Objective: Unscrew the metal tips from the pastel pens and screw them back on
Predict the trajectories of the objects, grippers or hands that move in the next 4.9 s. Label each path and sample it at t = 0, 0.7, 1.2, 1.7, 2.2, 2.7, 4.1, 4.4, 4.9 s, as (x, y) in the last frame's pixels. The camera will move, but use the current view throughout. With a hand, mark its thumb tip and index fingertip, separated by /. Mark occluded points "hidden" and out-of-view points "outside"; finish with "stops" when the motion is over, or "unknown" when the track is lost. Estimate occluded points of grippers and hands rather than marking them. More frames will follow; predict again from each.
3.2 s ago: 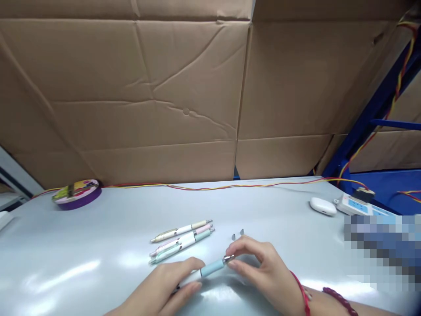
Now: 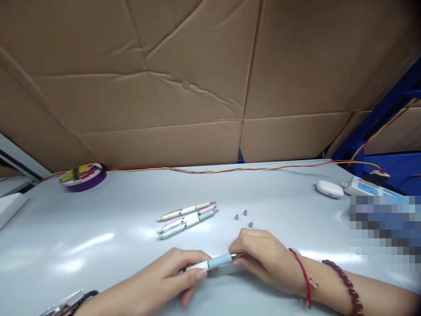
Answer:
blue and white pen: (203, 265) (200, 266) (199, 248) (201, 254) (200, 251) (198, 283) (229, 202) stops
mint green and white pen: (188, 224) (188, 224) (188, 224) (188, 224) (188, 224) (188, 224) (198, 253) (197, 261) (198, 260)
metal pen tip: (235, 256) (232, 257) (235, 255) (238, 253) (241, 250) (238, 276) hidden (253, 210) (253, 210)
metal pen tip: (251, 225) (251, 225) (251, 225) (251, 225) (251, 225) (251, 225) hidden (243, 239) (240, 242)
left hand: (210, 270)/(212, 284) (211, 268)/(212, 289) (170, 218)/(191, 256) (165, 213)/(184, 254) (173, 222)/(184, 266) (184, 248)/(166, 310) (193, 258)/(208, 243) (193, 262)/(206, 242) (197, 265)/(203, 262)
right hand: (233, 263)/(229, 258) (230, 262)/(237, 268) (233, 249)/(248, 272) (234, 279)/(247, 289) (234, 254)/(244, 267) (233, 284)/(233, 281) (243, 224)/(239, 224) (242, 239)/(242, 242) (237, 247)/(236, 250)

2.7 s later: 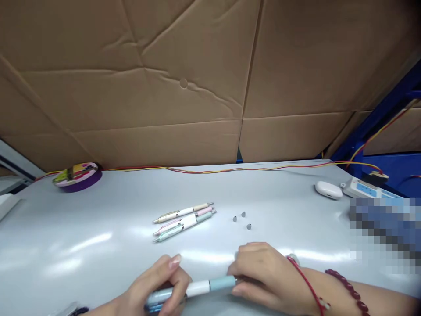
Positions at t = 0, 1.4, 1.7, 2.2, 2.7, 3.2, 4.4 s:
blue and white pen: (196, 289) (228, 203) stops
mint green and white pen: (185, 226) (196, 256) (195, 266) stops
metal pen tip: (237, 280) hidden (252, 212) stops
metal pen tip: (249, 226) hidden (242, 242) (239, 245) (226, 251) (225, 247) (227, 253)
left hand: (182, 252)/outside (191, 261)/(206, 246) (191, 266)/(205, 244) (195, 269)/(202, 265) (197, 268)/(203, 266) (199, 254)/(203, 270) (197, 261)/(202, 270)
right hand: (232, 289)/(232, 285) (242, 225)/(238, 226) (241, 242)/(241, 245) (236, 251)/(235, 254) (230, 253)/(225, 256) (222, 249)/(222, 251) (222, 263)/(223, 259)

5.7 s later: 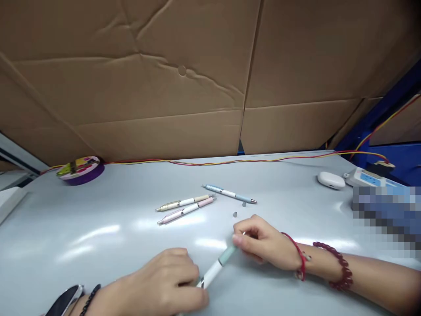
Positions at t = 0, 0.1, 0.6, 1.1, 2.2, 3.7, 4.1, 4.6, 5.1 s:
mint green and white pen: (209, 277) (206, 285) (205, 287) (204, 289) (203, 271) (225, 185) stops
pink and white pen: (187, 210) (187, 210) (187, 210) (187, 210) hidden (194, 245) (192, 247) (188, 253) (191, 251)
metal pen tip: (241, 236) (239, 245) (239, 251) (237, 252) (239, 240) hidden hidden (248, 192) (248, 192)
metal pen tip: (244, 205) (244, 205) (244, 205) (244, 205) (244, 205) (243, 202) (238, 218) (230, 248) (225, 249)
left hand: outside/(199, 308) (203, 310)/outside (204, 313)/outside outside (193, 284)/(181, 302) (193, 239)/(205, 232) (191, 237)/(195, 240) (202, 256)/(189, 261) (204, 252)/(190, 258)
right hand: (230, 237)/(253, 252) (229, 257)/(249, 263) (230, 267)/(248, 269) (229, 269)/(230, 270) (230, 251)/(230, 244) (241, 201)/(239, 203) (242, 202)/(239, 207) (233, 253)/(231, 253) (231, 250)/(226, 255)

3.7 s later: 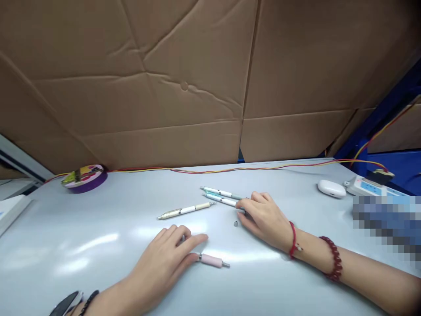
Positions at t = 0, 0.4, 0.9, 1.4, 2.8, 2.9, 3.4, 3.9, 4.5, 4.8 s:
pink and white pen: (193, 256) (192, 258) (188, 264) (191, 263) (191, 267) stops
metal pen tip: (243, 212) (239, 227) (230, 259) (225, 260) (226, 266) stops
left hand: (193, 249)/(205, 242) (191, 248)/(195, 251) (201, 268)/(188, 273) (204, 263)/(190, 270) (205, 269)/(191, 274) stops
right hand: (241, 210)/(239, 213) (242, 212)/(239, 216) (233, 265)/(231, 265) (231, 262)/(225, 267) (232, 266)/(224, 266) (229, 269)/(226, 265) (226, 276)/(223, 261) (226, 277)/(230, 269) (224, 271)/(229, 265) (225, 273)/(229, 267)

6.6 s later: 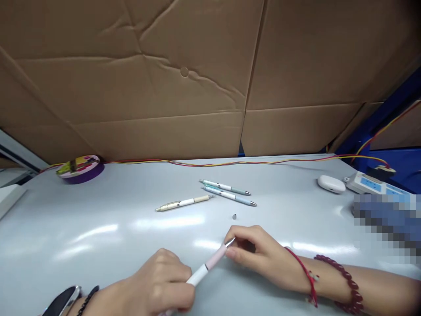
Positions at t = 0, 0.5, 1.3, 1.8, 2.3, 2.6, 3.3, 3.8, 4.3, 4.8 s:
pink and white pen: (195, 278) (196, 294) (228, 188) (226, 190) stops
cream and white pen: (185, 203) (185, 203) (187, 202) (185, 228) (183, 239) (187, 245) (188, 247) (189, 249) stops
metal pen tip: (230, 242) (234, 261) hidden hidden hidden hidden hidden (248, 199) stops
metal pen tip: (234, 217) (234, 217) (234, 217) (234, 217) (233, 227) (229, 222) (228, 223) (222, 235) stops
left hand: outside outside (183, 223)/(192, 203) (188, 227)/(192, 229) (191, 226)/(190, 247) (194, 232)/(194, 253) (198, 233)/(191, 257) (199, 235)/(193, 259) stops
right hand: (223, 250)/(227, 257) (230, 276)/(219, 266) (246, 193)/(245, 193) (242, 199)/(238, 199) (237, 226)/(236, 227) (232, 223)/(230, 224) (229, 223)/(229, 225) (224, 237)/(224, 237) (225, 238)/(228, 245) (224, 237)/(225, 242)

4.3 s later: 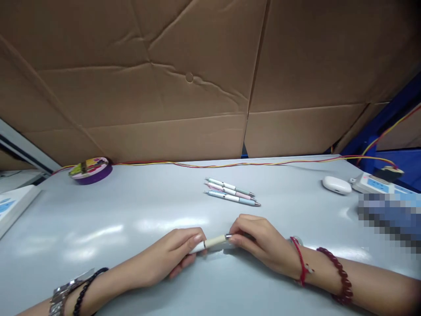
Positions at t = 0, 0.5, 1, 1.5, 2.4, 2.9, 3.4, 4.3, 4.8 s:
cream and white pen: (197, 248) (197, 248) (197, 249) (197, 249) (199, 249) (197, 251) (200, 253) (211, 262) (213, 270)
left hand: (205, 233)/(202, 259) (205, 234)/(200, 258) (205, 234)/(196, 260) (205, 235)/(195, 261) (207, 237)/(193, 260) (207, 236)/(197, 262) (207, 236)/(208, 256) outside/(207, 305) outside
right hand: (230, 236)/(233, 243) (230, 235)/(230, 241) (232, 241)/(229, 242) (234, 243)/(229, 243) (226, 253)/(224, 238) (227, 253)/(229, 248) (226, 249)/(226, 247) (229, 222)/(236, 235) (233, 228)/(253, 243)

